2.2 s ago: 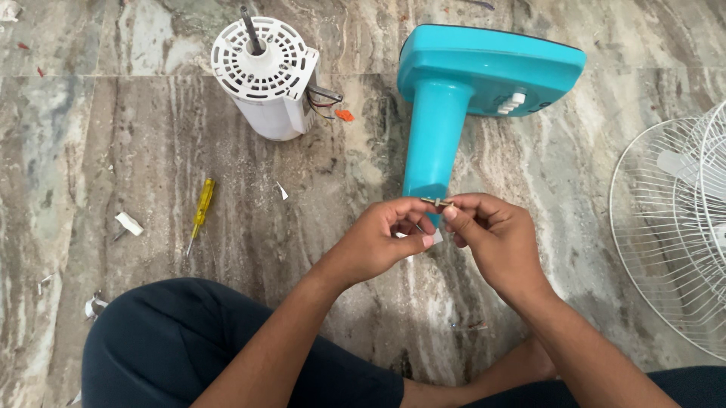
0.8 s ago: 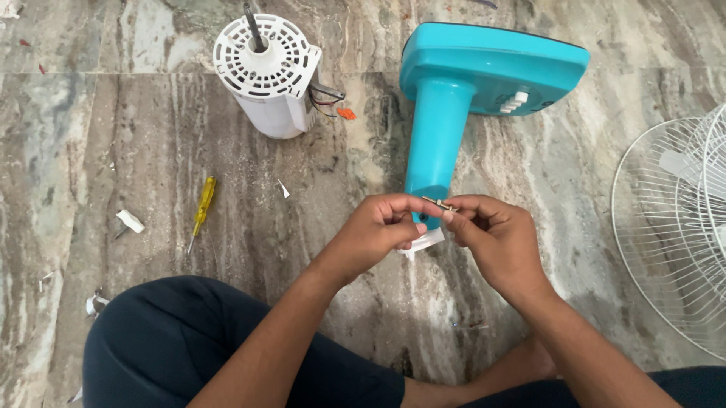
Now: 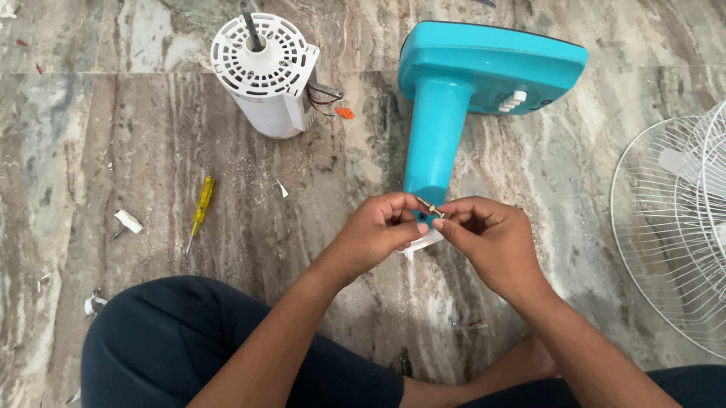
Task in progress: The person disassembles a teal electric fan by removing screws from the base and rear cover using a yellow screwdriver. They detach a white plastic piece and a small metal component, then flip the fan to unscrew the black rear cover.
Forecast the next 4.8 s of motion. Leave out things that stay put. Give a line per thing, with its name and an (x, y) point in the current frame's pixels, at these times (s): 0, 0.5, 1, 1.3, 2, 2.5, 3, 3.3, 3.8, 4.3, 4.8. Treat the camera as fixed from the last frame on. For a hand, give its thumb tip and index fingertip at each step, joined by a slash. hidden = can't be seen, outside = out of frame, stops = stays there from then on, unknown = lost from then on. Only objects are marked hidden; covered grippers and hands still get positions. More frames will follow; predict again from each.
left hand: (425, 226)/(430, 216) (425, 217)/(427, 212) (425, 220)/(429, 206) (425, 215)/(431, 207) (425, 208)/(433, 214) (426, 216)/(430, 214) (418, 204)/(427, 214) (425, 210)/(431, 211) (420, 197)/(418, 227) (421, 201)/(409, 229) (425, 202)/(416, 216)

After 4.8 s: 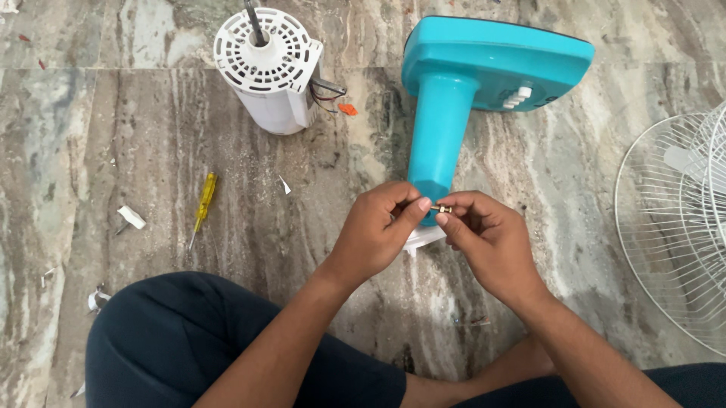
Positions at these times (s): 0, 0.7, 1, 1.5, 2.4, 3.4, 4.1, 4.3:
left hand: (427, 201)/(418, 215) (424, 196)/(414, 218) (426, 203)/(424, 206) (430, 204)/(430, 200) (427, 197)/(412, 223) (427, 203)/(422, 208) stops

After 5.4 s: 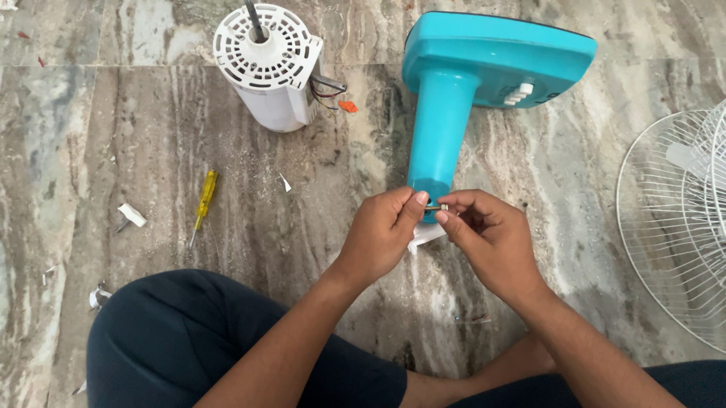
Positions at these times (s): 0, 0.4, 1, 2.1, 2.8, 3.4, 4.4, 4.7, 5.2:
metal bolt with nut: (436, 207) (437, 209) (433, 197) (148, 195) (138, 185) (119, 192) stops
teal fan base: (472, 80) (472, 80) (472, 80) (472, 80) (472, 80) (472, 80) (472, 80) (472, 80) (473, 97)
left hand: (424, 195)/(418, 223) (428, 199)/(422, 227) (425, 194)/(418, 207) (78, 210)/(83, 199) (89, 195)/(77, 187) (275, 174)/(260, 155) (420, 261)/(405, 203) (416, 264)/(403, 202) (423, 269)/(405, 206)
right hand: (441, 219)/(439, 205) (446, 214)/(442, 212) (435, 214)/(434, 198) (149, 215)/(137, 186) (125, 181)/(125, 169) (358, 158)/(344, 148) (443, 259)/(450, 203) (437, 264)/(446, 203) (437, 274)/(454, 200)

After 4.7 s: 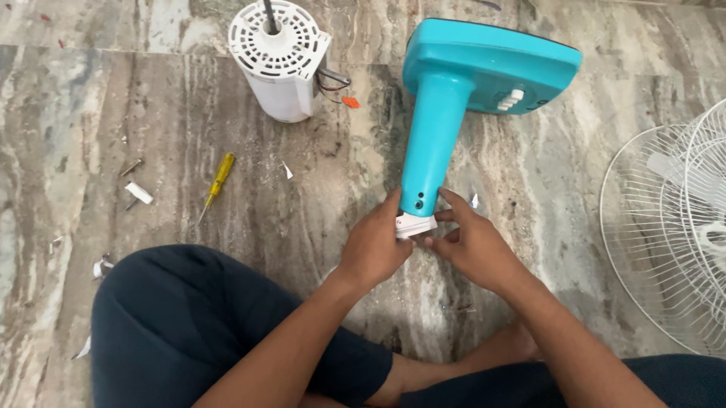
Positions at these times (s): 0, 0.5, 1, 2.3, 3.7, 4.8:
white plastic neck joint: (415, 226) (418, 228) (421, 230) (98, 182) (89, 203) (89, 203)
teal fan base: (466, 86) (466, 82) (469, 83) (444, 94) (444, 94) (460, 88)
left hand: (410, 243)/(401, 184) (417, 249)/(403, 190) (418, 240)/(408, 194) (64, 203)/(24, 180) (364, 155)/(345, 122) (418, 206)/(405, 142)
right hand: (430, 244)/(441, 188) (430, 253)/(449, 186) (430, 255)/(449, 186) (94, 217)/(82, 179) (451, 172)/(444, 134) (434, 227)/(422, 187)

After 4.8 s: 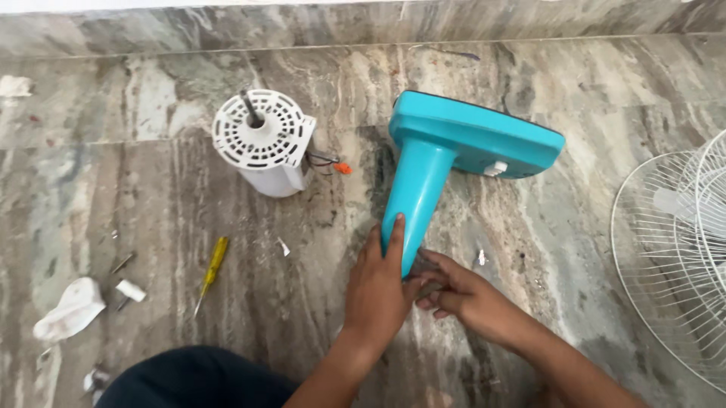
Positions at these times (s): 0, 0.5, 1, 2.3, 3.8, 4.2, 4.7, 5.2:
teal fan base: (447, 153) (455, 173) (473, 233) (449, 231) (446, 235) (446, 235) (446, 235) (461, 231)
yellow screwdriver: (212, 271) (212, 271) (212, 271) (212, 271) (208, 264) (238, 256) (460, 270) (492, 231)
left hand: (418, 282)/(397, 217) (388, 263)/(377, 211) (407, 261)/(395, 226) (393, 239)/(377, 206) (195, 289)/(201, 287) (213, 287)/(214, 279) (420, 274)/(424, 259) (414, 257)/(385, 215)
right hand: (438, 302)/(421, 256) (596, 202)/(592, 198) (527, 224)/(523, 209) (501, 218)/(509, 194) (237, 322)/(239, 284) (380, 344)/(370, 288) (471, 290)/(467, 260) (489, 252)/(490, 228)

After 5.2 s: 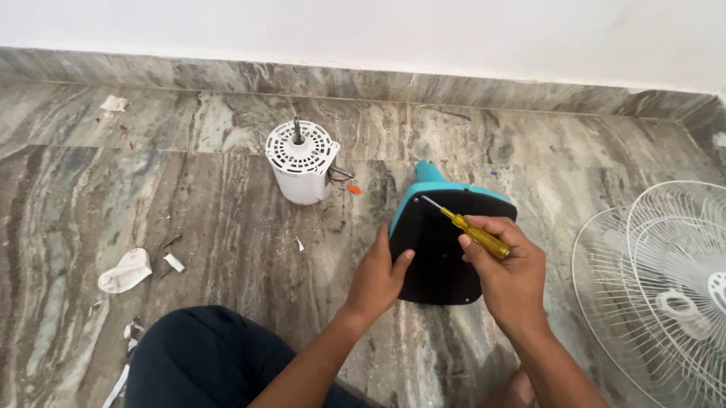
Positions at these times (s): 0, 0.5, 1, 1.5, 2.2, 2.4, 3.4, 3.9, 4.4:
teal fan base: (448, 236) (486, 281) (475, 270) (473, 273) (474, 270) (473, 271) (469, 267) stops
yellow screwdriver: (467, 227) (546, 153) (487, 152) (505, 131) (492, 130) (491, 131) (480, 131) (476, 131) (493, 130)
left hand: (409, 251)/(390, 220) (435, 255)/(415, 219) (450, 206)/(420, 162) (462, 201)/(450, 162) (462, 199)/(455, 167) (461, 200)/(454, 171) (458, 198)/(451, 169) (457, 199)/(452, 169) (463, 199)/(457, 169)
right hand: (464, 238)/(465, 221) (549, 139)/(546, 137) (464, 154)/(484, 132) (483, 141)/(558, 96) (469, 143)/(528, 89) (470, 145)/(528, 91) (465, 136)/(502, 94) (465, 137)/(502, 86) (483, 137)/(522, 89)

